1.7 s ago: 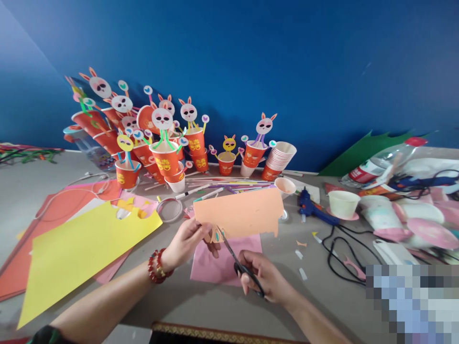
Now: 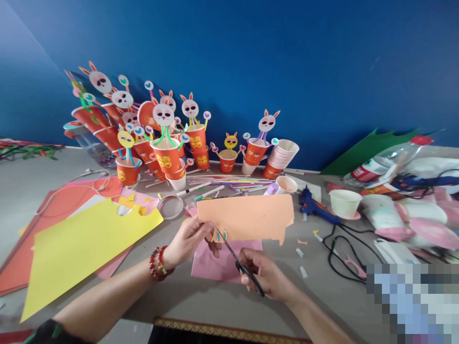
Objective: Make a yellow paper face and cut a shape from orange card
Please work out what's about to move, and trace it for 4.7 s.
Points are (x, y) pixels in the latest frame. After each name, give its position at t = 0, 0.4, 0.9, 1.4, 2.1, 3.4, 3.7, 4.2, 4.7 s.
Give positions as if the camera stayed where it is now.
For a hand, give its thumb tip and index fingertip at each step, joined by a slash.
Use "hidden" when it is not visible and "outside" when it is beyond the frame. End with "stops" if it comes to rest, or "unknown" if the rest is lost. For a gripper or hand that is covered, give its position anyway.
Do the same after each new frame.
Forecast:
light orange card sheet: (245, 218) (246, 218) (244, 214) (242, 211) (244, 213) (240, 209) (237, 209) (234, 206) (234, 206)
left hand: (216, 222)/(219, 238) (215, 221)/(221, 239) (215, 222)/(219, 245) (215, 221)/(217, 239) (214, 222)/(216, 246) (217, 228)/(221, 237) (217, 229)/(224, 237) (219, 232)/(228, 241) (220, 231)/(227, 242)
right hand: (237, 280)/(247, 272) (237, 279)/(249, 272) (236, 278)/(248, 272) (240, 278)/(246, 271) (242, 278)/(247, 270) (246, 279)/(244, 270) (247, 277)/(244, 271) (248, 273)/(245, 270) (247, 273)/(246, 269)

